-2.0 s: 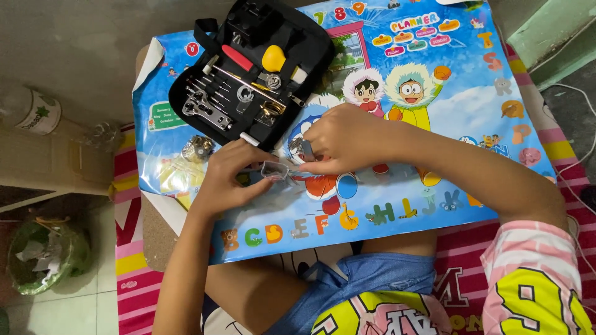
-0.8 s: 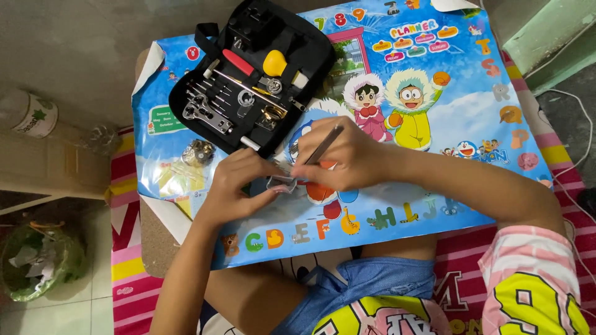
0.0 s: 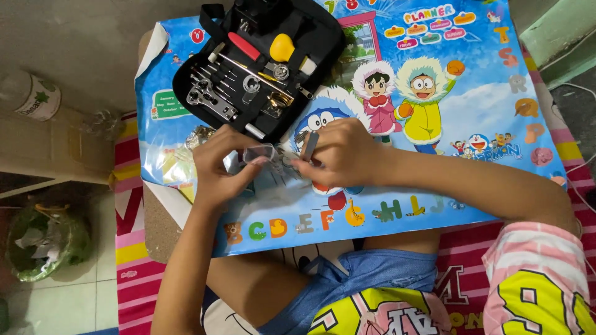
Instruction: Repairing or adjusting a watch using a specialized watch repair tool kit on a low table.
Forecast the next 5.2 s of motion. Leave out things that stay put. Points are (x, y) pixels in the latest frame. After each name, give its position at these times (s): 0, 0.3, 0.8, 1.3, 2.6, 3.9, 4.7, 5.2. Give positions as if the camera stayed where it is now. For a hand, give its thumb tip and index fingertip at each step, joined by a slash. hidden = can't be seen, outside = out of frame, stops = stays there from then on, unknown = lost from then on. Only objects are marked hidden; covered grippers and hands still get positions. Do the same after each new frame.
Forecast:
metal tweezers: (306, 152) (311, 170) (319, 185) (316, 197) (327, 157) (342, 170) (343, 180) (339, 168)
right hand: (294, 159)/(322, 166) (298, 179)/(323, 177) (305, 201)/(330, 191) (307, 205)/(332, 194) (304, 171)/(335, 172) (334, 191)/(350, 177) (340, 198)/(343, 191) (315, 183)/(313, 176)

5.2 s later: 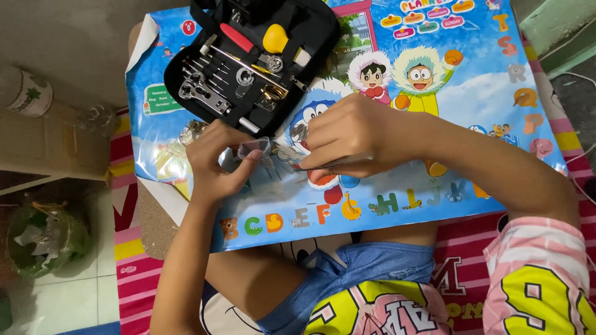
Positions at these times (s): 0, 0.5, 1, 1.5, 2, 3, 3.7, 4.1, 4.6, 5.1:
metal tweezers: (333, 163) (340, 161) (321, 161) (324, 179) (316, 198) (326, 150) (337, 113) (327, 105) (325, 111) (334, 88)
small clear plastic box: (251, 150) (269, 164) (268, 163) (266, 158) (265, 157) (267, 163) (268, 158) (263, 156) (261, 155) (266, 159)
left hand: (261, 149)/(259, 142) (281, 163)/(278, 157) (279, 163)/(276, 157) (274, 161)/(271, 154) (273, 159)/(269, 153) (277, 163)/(274, 157) (275, 160)/(273, 154) (271, 156)/(268, 153) (269, 152)/(267, 151) (275, 158)/(275, 156)
right hand: (308, 178)/(307, 171) (307, 170)/(292, 162) (296, 167)/(286, 164) (301, 193)/(307, 194) (305, 206)/(326, 195) (296, 157)/(315, 160) (309, 116)/(335, 134) (302, 113)/(327, 118) (299, 121)/(325, 124) (311, 97)/(324, 114)

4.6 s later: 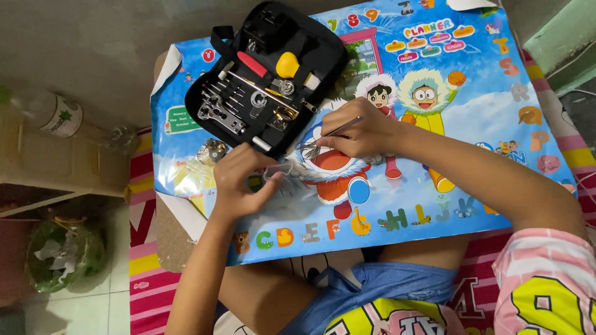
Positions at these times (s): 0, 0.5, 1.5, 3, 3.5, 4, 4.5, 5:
metal tweezers: (336, 131) (344, 110) (330, 140) (317, 163) (335, 141) (335, 147) (337, 153) (315, 165)
small clear plastic box: (275, 172) (280, 176) (286, 176) (275, 169) (275, 170) (285, 177) (270, 169) (260, 163)
left hand: (283, 170)/(281, 168) (289, 175)/(288, 174) (292, 177)/(290, 173) (283, 172)/(282, 162) (284, 171)/(281, 164) (291, 178)/(288, 171) (283, 173)/(281, 166) (270, 164)/(268, 158)
right hand: (312, 140)/(335, 143) (322, 118)/(335, 133) (309, 144)/(320, 164) (306, 162)/(326, 165) (313, 137)/(342, 149) (307, 157)/(338, 162) (309, 162)/(348, 164) (300, 168)/(328, 170)

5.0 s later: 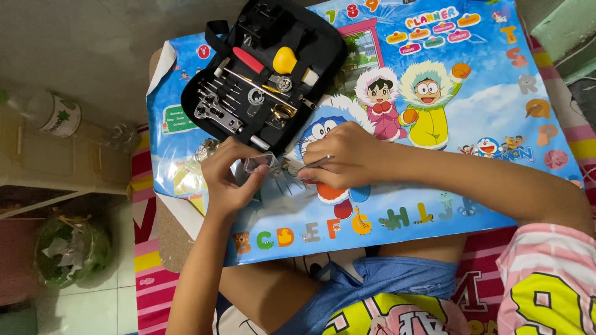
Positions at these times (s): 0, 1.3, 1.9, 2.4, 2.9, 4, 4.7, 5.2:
metal tweezers: (314, 165) (326, 141) (313, 155) (306, 173) (308, 160) (324, 161) (313, 206) (311, 208)
small clear plastic box: (257, 164) (265, 168) (267, 168) (266, 167) (266, 167) (280, 176) (269, 172) (270, 172)
left hand: (267, 165)/(265, 158) (276, 170)/(274, 161) (277, 171)/(275, 162) (276, 169)/(274, 162) (276, 168)/(274, 162) (287, 179)/(286, 173) (278, 175)/(276, 167) (279, 174)/(277, 167)
right hand: (299, 168)/(327, 169) (306, 152)/(345, 151) (300, 167)/(337, 174) (294, 173)/(319, 175) (300, 164)/(320, 171) (299, 170)/(327, 172) (299, 210)/(330, 206) (300, 210)/(329, 208)

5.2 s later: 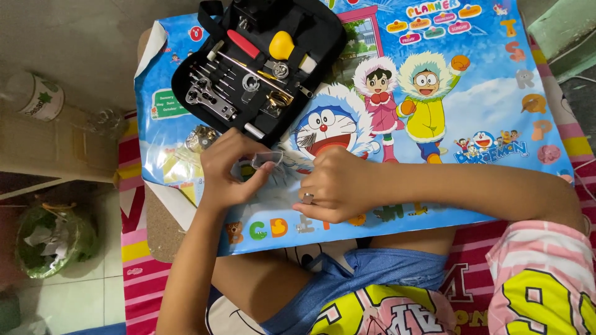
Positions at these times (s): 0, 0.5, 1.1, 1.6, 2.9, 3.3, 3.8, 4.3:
metal tweezers: (307, 198) (352, 132) (331, 147) (306, 175) (327, 146) (328, 170) (303, 181) (312, 184)
small clear plastic box: (265, 160) (270, 164) (266, 161) (254, 154) (276, 166) (262, 152) (259, 146) (259, 148)
left hand: (275, 162)/(273, 155) (278, 166)/(277, 159) (276, 164)/(275, 157) (263, 155)/(261, 147) (282, 170)/(281, 161) (271, 153)/(270, 148) (266, 142)/(265, 139) (267, 144)/(265, 142)
right hand: (296, 200)/(325, 198) (315, 140)/(348, 160) (302, 149)/(339, 164) (295, 175)/(318, 176) (297, 153)/(319, 163) (297, 176)/(332, 182) (285, 182)/(310, 181) (293, 182)/(313, 186)

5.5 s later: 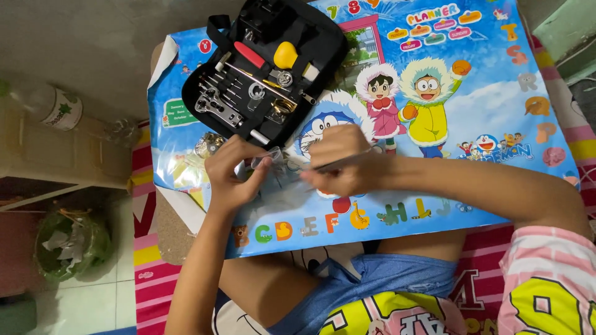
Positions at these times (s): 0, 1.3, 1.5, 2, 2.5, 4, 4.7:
metal tweezers: (337, 164) (347, 203) (332, 181) (327, 140) (317, 145) (330, 148) (343, 168)
left hand: (271, 158)/(272, 156) (274, 162)/(271, 158) (276, 164)/(273, 158) (274, 165)/(272, 157) (273, 165)/(272, 158) (278, 167)/(276, 160) (277, 170)/(277, 161)
right hand: (300, 171)/(332, 179) (306, 199)/(331, 197) (298, 185)/(323, 180) (299, 143)/(339, 156) (314, 151)/(349, 161) (300, 143)/(336, 157) (339, 184)/(367, 171)

